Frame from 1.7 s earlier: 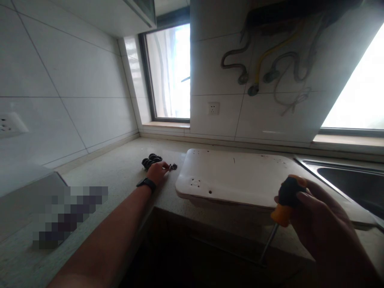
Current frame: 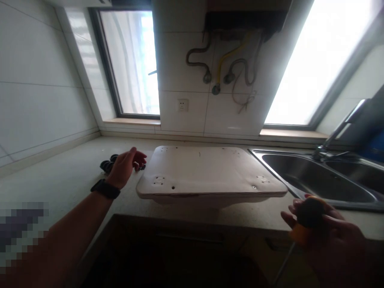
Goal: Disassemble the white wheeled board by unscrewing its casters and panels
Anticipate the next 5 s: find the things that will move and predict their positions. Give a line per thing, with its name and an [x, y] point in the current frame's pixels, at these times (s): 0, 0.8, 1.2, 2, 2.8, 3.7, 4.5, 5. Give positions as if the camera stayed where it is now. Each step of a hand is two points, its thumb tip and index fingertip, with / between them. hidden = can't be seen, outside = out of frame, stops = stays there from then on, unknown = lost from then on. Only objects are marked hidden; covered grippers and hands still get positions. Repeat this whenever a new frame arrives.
orange and black screwdriver: [301, 233] [304, 227] [329, 247] [286, 163] [286, 164] [282, 163] [284, 161] [286, 161]
small metal screw: [254, 188] [254, 188] [254, 188] [254, 188] [254, 188] [262, 197] stops
left hand: [136, 148]/[145, 157] [189, 191]/[186, 201] [212, 209]/[211, 213] [266, 186]/[269, 184] [271, 188]/[273, 187] [271, 185]/[265, 186] [277, 185]/[273, 182] [284, 185]/[263, 182]
right hand: [312, 210]/[309, 198] [303, 196]/[292, 188] [321, 215]/[300, 202] [288, 140]/[299, 129] [289, 141]/[300, 131] [277, 143]/[272, 134] [288, 145]/[268, 126] [274, 145]/[274, 132]

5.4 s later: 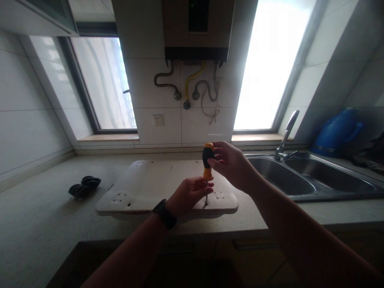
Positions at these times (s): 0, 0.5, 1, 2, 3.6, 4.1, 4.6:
orange and black screwdriver: [208, 173] [212, 173] [221, 171] [242, 195] hidden hidden hidden
small metal screw: [206, 203] [205, 204] [205, 203] [205, 204] [106, 188] hidden hidden
left hand: [215, 191]/[215, 182] [219, 191]/[212, 189] [214, 200]/[214, 189] [210, 200]/[205, 198] [104, 192]/[105, 192] [104, 197]/[111, 188] [110, 199]/[116, 184]
right hand: [207, 161]/[206, 149] [201, 159]/[208, 145] [217, 149]/[219, 139] [239, 170]/[240, 162] unknown

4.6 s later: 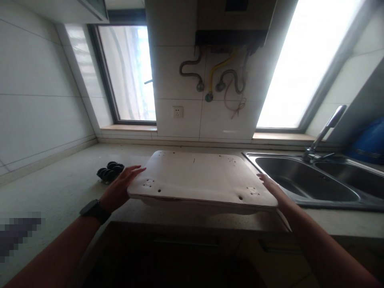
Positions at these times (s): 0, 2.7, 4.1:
large white rounded board: [199, 174] [199, 173] [195, 166]
white wavy-edged side panel: [198, 208] [199, 205] [188, 208]
left hand: [139, 184]/[145, 170] [150, 188]/[140, 166] unknown
right hand: [261, 182]/[259, 178] [256, 210]/[256, 188] [287, 190]/[271, 182]

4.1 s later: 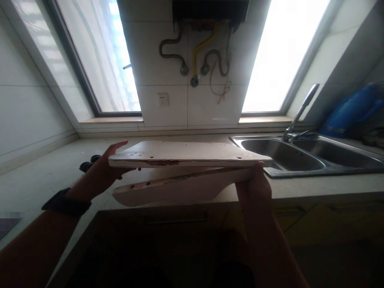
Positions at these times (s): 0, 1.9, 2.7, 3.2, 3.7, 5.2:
large white rounded board: [183, 152] [190, 151] [190, 153] [190, 155] hidden [197, 139]
white wavy-edged side panel: [177, 190] [180, 197] [179, 236] [195, 240] [183, 200] [235, 224]
right hand: [261, 160]/[249, 156] [243, 158]/[233, 155] [247, 170]/[237, 167] [249, 171]/[237, 174] [248, 178]/[241, 174] [297, 178]/[281, 175]

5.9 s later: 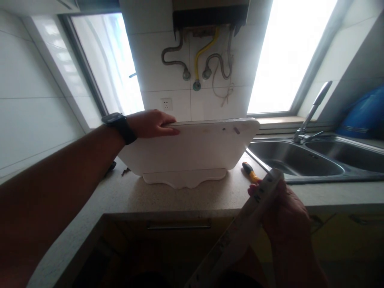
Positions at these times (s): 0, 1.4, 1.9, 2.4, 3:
white wavy-edged side panel: [240, 232] [86, 218] [55, 214] [66, 202] [96, 182]
left hand: [179, 133]/[171, 133] [32, 270]/[63, 252] [23, 254]/[37, 241] [50, 231]/[49, 232] [96, 193]/[90, 192]
right hand: [280, 179]/[268, 177] [198, 189]/[199, 179] [204, 202]/[207, 196] [203, 203]/[205, 200] [200, 207]/[202, 206]

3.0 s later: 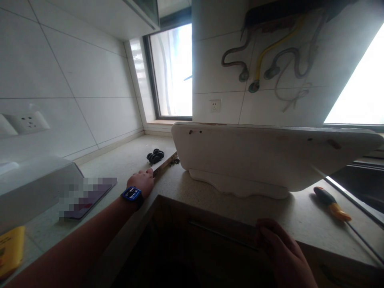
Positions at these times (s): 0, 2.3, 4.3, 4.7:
large white rounded board: [252, 156] [245, 154] [231, 171] [228, 173]
white wavy-edged side panel: [157, 168] [168, 166] stops
white wavy-edged side panel: [236, 186] [238, 194] [232, 190] [232, 191]
left hand: [155, 177]/[149, 174] [183, 153]/[188, 154] [188, 170]/[188, 169] [188, 168]/[188, 170]
right hand: [263, 226]/[259, 224] [312, 178]/[308, 178] [283, 184]/[294, 194] [293, 182]/[297, 191]

